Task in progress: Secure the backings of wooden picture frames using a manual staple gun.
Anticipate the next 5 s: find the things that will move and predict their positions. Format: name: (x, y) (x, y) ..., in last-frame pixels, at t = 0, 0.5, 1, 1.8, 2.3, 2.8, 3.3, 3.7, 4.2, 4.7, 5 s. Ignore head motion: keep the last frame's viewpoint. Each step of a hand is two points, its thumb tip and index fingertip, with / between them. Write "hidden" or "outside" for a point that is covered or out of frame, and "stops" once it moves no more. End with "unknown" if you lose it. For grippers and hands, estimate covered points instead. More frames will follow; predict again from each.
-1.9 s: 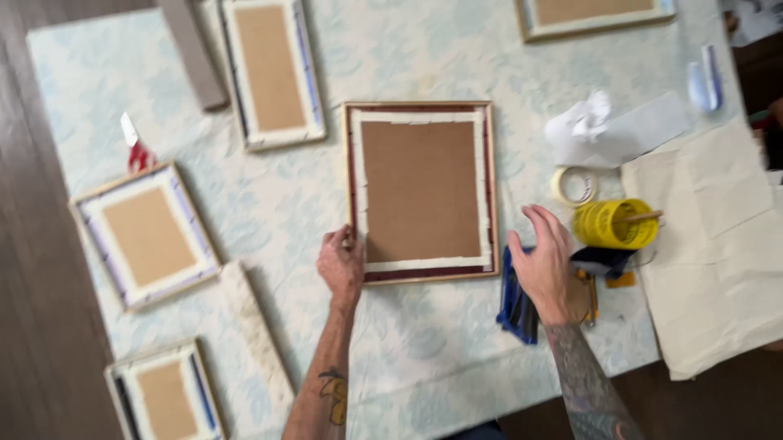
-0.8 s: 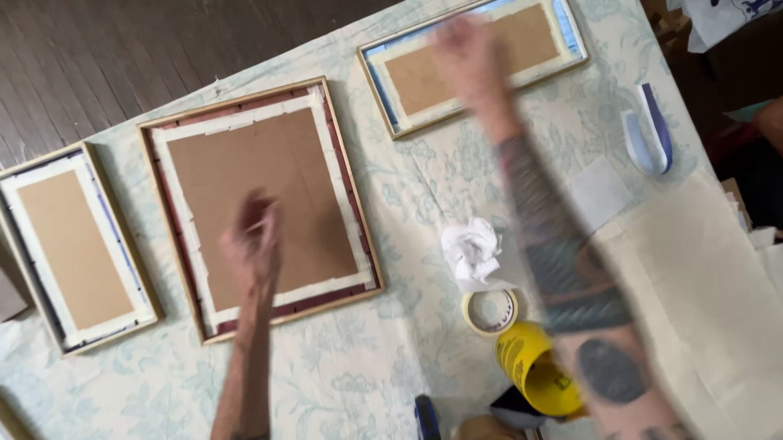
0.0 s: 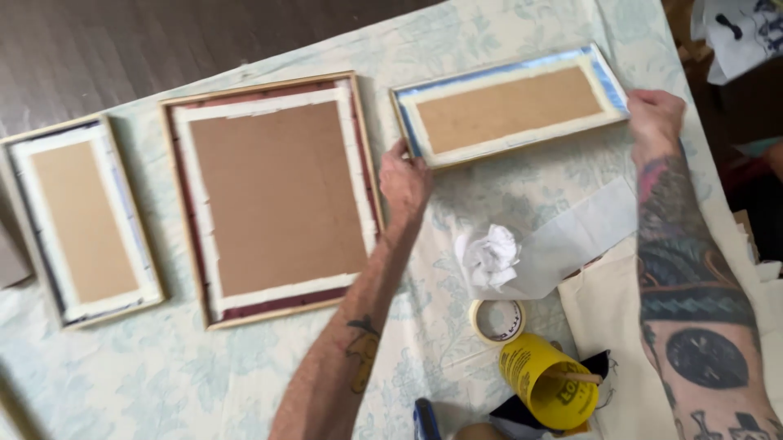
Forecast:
long wooden frame with blue border: (510, 106) (315, 338) outside outside stops
blue and black staple gun: (426, 422) (426, 422) (426, 422) outside outside outside outside outside outside stops
left hand: (414, 164)/(420, 148) outside/(165, 422) outside outside outside outside outside outside stops
right hand: (628, 97)/(632, 91) (482, 312)/(484, 283) outside/(392, 424) outside outside outside outside outside outside outside outside

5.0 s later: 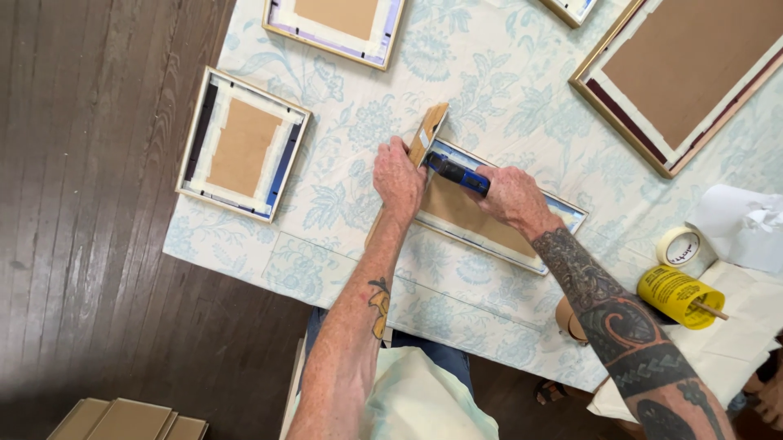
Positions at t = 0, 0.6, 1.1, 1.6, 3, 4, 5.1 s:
padded wooden bracing block: (410, 165) (411, 159) (410, 171) (407, 170) (407, 173) (409, 171) (387, 171)
blue and black staple gun: (462, 175) (460, 175) (449, 221) (439, 218) (440, 216) (509, 248) (630, 269)
left hand: (422, 168)/(406, 154) (417, 166)/(399, 141) (409, 216)/(394, 174) (408, 211)/(393, 176) (406, 210)/(392, 182) (409, 205)/(391, 185) (413, 157)/(388, 136)
right hand: (469, 192)/(480, 188) (476, 195)/(484, 188) (459, 238)/(460, 227) (450, 234)/(452, 222) (451, 233)/(454, 222) (505, 275)/(513, 258) (622, 253)/(610, 262)

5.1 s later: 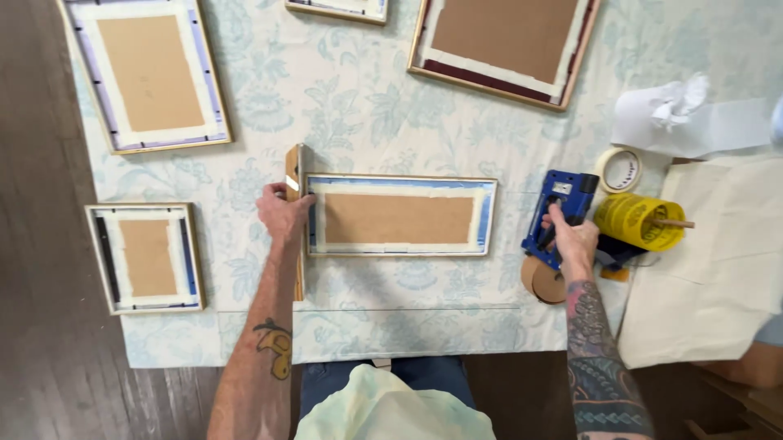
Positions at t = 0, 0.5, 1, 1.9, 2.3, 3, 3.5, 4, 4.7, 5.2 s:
long wooden frame with blue border: (400, 216) (400, 216) (404, 220) (424, 214) (416, 216) (404, 221) stops
padded wooden bracing block: (295, 220) (297, 221) (261, 244) (309, 319) (275, 274) (298, 212) (307, 205) (307, 204) (308, 219) (307, 218)
blue and black staple gun: (560, 218) (555, 221) (557, 222) (557, 222) (557, 222) (557, 222) (519, 212) (349, 212) (371, 211) (369, 209)
left hand: (312, 198)/(283, 189) (311, 199)/(283, 194) (259, 219)/(249, 217) (314, 274)/(310, 279) (273, 246)/(260, 245) (305, 209)/(295, 201) (314, 211)/(299, 196) (323, 214)/(295, 198) stops
right hand: (549, 204)/(545, 216) (549, 207)/(557, 220) (426, 190)/(426, 172) (457, 232)/(464, 225) (402, 249)/(404, 254) (548, 226)/(596, 221) (512, 227)/(525, 207) (367, 224)/(353, 207) (369, 208)/(363, 207) (371, 204)/(366, 210)

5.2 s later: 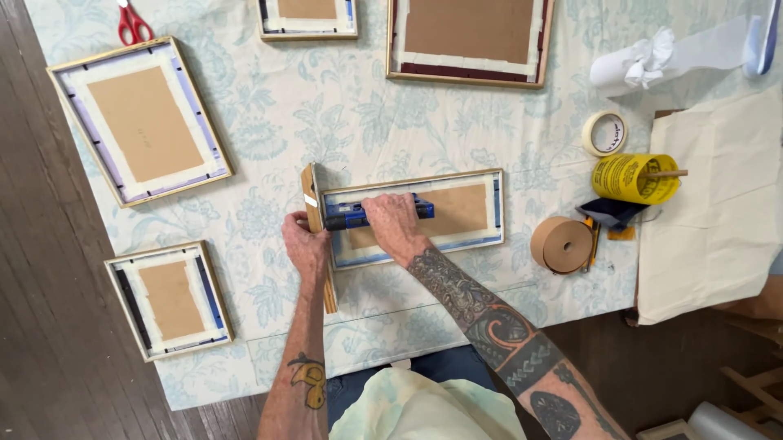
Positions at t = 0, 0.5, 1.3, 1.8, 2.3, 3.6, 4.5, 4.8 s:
blue and black staple gun: (377, 215) (366, 214) (369, 212) (365, 212) (367, 213) (369, 213) (367, 254) (366, 256)
left hand: (335, 223)/(307, 217) (338, 226)/(310, 219) (336, 225)/(310, 220) (334, 227)/(308, 221) (335, 229)/(310, 221) (335, 225)/(308, 221) (331, 265)/(306, 228) (334, 267)/(305, 232)
right hand: (377, 210)/(373, 217) (382, 229)/(375, 218) (381, 225)/(378, 213) (379, 226)/(376, 214) (379, 228)/(381, 217) (388, 229)/(384, 217) (377, 271)/(379, 259) (377, 271)/(375, 259)

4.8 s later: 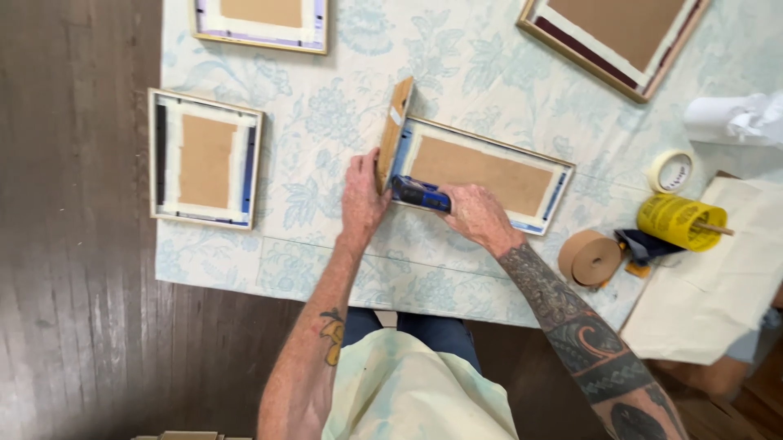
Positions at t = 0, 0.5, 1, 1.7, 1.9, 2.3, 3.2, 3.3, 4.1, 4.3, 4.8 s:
padded wooden bracing block: (389, 149) (388, 149) (387, 151) (388, 151) (388, 152) (388, 154) (388, 146) (389, 147) (394, 151) (395, 154) (404, 143)
blue and black staple gun: (425, 196) (427, 196) (425, 196) (426, 195) (426, 195) (424, 197) (423, 193) (424, 194) (592, 199) (634, 192) (628, 189)
left hand: (389, 194)/(377, 147) (391, 196)/(377, 149) (391, 195)/(377, 149) (390, 195)/(378, 150) (391, 195)/(377, 151) (391, 194)/(374, 172) (389, 195)/(377, 168) (388, 194)/(378, 168) (394, 182)/(375, 168) (391, 183)/(375, 170) (407, 140)/(382, 132)
right hand: (439, 212)/(439, 200) (439, 210)/(441, 202) (439, 211)/(441, 200) (437, 211)/(441, 202) (438, 212)/(442, 202) (434, 209)/(444, 206) (433, 207)/(443, 203) (434, 207)/(443, 203) (579, 201)/(588, 214) (624, 187)/(621, 196) (622, 175)/(614, 187)

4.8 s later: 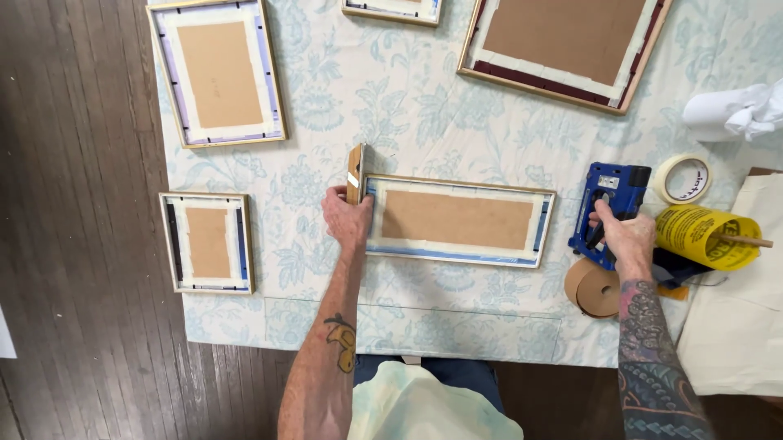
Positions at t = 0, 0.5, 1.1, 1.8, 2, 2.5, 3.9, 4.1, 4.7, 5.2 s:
long wooden frame with blue border: (456, 221) (456, 221) (456, 221) (456, 221) (456, 221) (456, 221) (457, 202) (449, 205) (425, 210) (425, 210)
padded wooden bracing block: (355, 205) (351, 213) (351, 213) (354, 216) (353, 215) (323, 219) (345, 231) (364, 219) (374, 190) (376, 190)
blue and black staple gun: (609, 213) (603, 213) (605, 215) (605, 215) (605, 215) (605, 215) (605, 215) (605, 215) (605, 215) (509, 182)
left hand: (367, 197)/(346, 192) (377, 188)/(357, 168) (389, 146)/(387, 151) (363, 228)/(337, 203) (367, 228)/(346, 205) (330, 231)/(321, 218) (353, 234)/(345, 227) (373, 223)/(361, 214) (387, 204)/(367, 182) (391, 174)/(367, 152)
right hand: (598, 200)/(594, 211) (594, 204)/(609, 207) (648, 239)/(661, 227) (397, 151)/(383, 141) (396, 158)/(385, 157) (377, 135)/(367, 119) (503, 209)/(504, 205) (491, 218)/(493, 211) (586, 218)/(639, 209) (516, 211)/(511, 179)

